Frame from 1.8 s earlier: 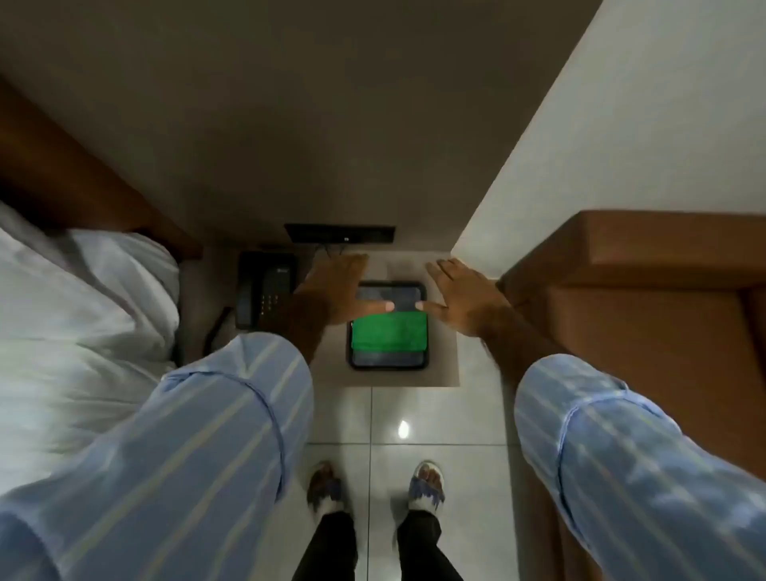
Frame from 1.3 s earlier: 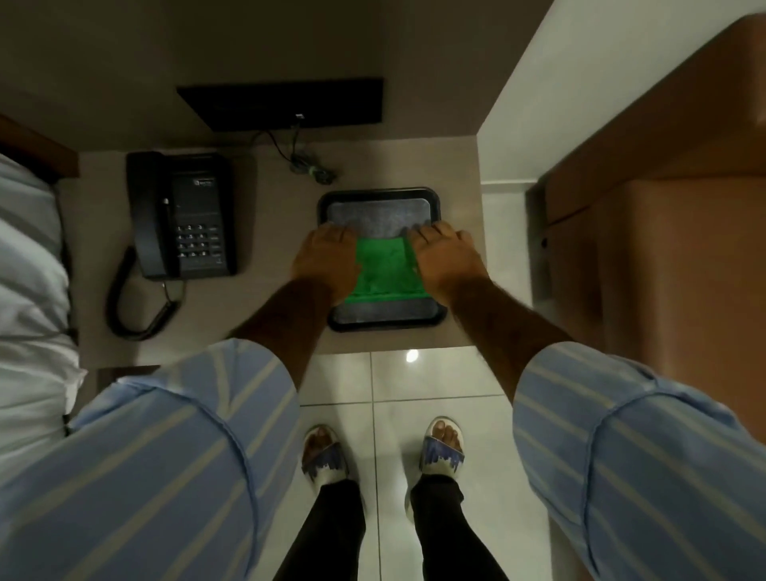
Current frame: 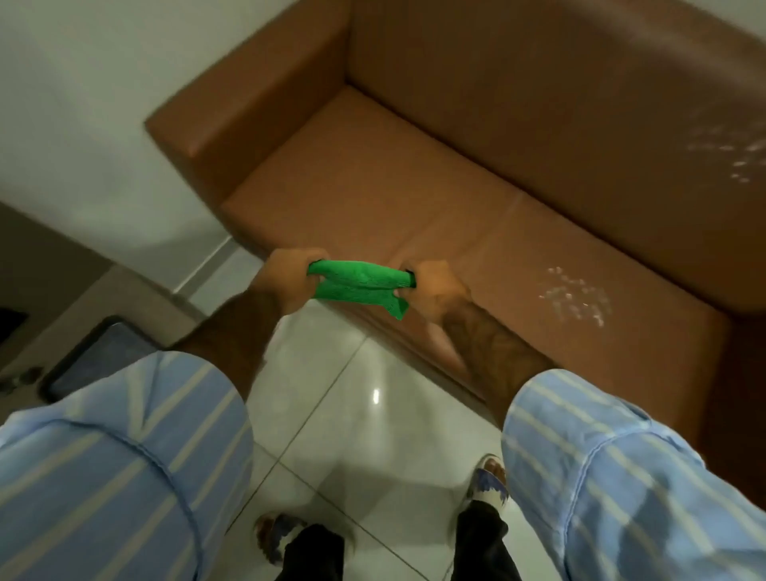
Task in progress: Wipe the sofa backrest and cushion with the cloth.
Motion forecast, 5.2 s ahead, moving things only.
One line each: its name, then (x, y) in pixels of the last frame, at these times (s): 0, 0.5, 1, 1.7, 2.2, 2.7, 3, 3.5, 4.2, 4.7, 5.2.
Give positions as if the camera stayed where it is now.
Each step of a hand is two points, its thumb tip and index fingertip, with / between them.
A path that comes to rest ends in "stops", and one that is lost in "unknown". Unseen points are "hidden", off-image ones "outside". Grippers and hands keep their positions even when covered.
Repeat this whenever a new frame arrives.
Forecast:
green cloth: (361, 284) (641, 255) (740, 154) (733, 107) (743, 117) (716, 116) (734, 205) (699, 165) (723, 179) (557, 246) (603, 261)
left hand: (314, 281)/(324, 276) (622, 239)/(613, 226) (719, 122)/(720, 108) (731, 112)/(706, 97) (721, 146)/(734, 116) (691, 147)/(702, 122) (744, 207)/(749, 203) (698, 188)/(700, 175) (715, 191)/(721, 184) (548, 255)/(547, 237) (603, 276)/(602, 259)
right hand: (399, 291)/(400, 285) (675, 278)/(668, 275) outside outside outside outside outside outside outside (715, 278)/(742, 256) (662, 376)/(680, 365)

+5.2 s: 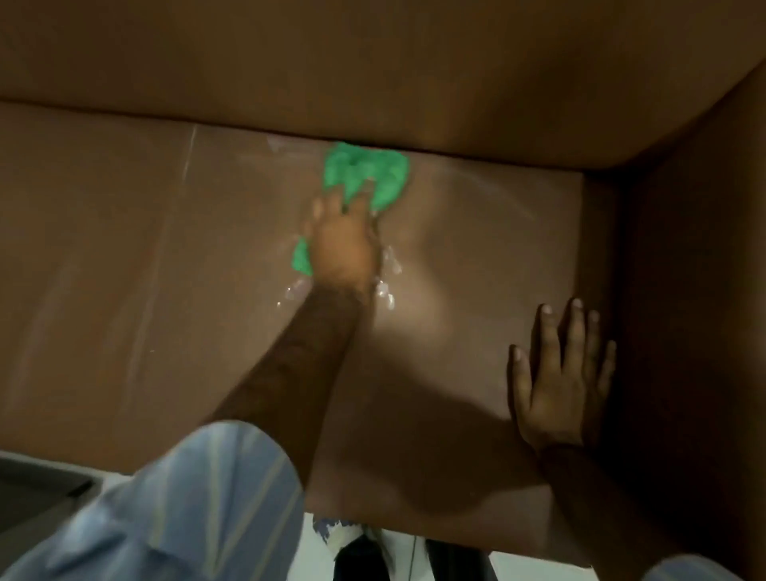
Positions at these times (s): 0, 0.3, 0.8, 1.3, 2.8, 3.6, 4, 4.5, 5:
green cloth: (357, 189) (332, 264) (361, 336) (419, 293) (448, 197) (210, 262) (236, 172) (390, 250) (393, 287)
left hand: (368, 216)/(362, 183) (325, 311)/(333, 269) (346, 376)/(365, 338) (409, 326)/(430, 295) (423, 226)/(460, 197) (243, 286)/(218, 256) (258, 204)/(239, 163) (399, 265)/(397, 247) (409, 275)/(395, 263)
right hand: (522, 347)/(554, 307) (525, 348)/(557, 306) (525, 346)/(556, 303) (513, 330)/(549, 288) (514, 329)/(549, 287) (511, 331)/(548, 289) (511, 332)/(546, 289) (511, 331)/(547, 290) (471, 304)/(492, 280)

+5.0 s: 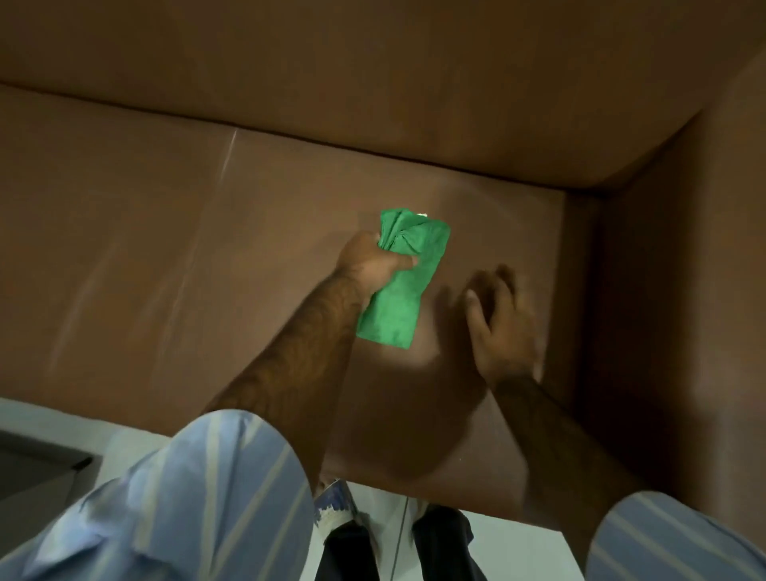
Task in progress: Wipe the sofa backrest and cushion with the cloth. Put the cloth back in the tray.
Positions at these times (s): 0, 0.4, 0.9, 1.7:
green cloth: (403, 276) (248, 261) outside outside
left hand: (418, 266)/(406, 256) (223, 242)/(218, 222) outside outside
right hand: (468, 294)/(486, 276) (270, 282)/(268, 282) outside outside

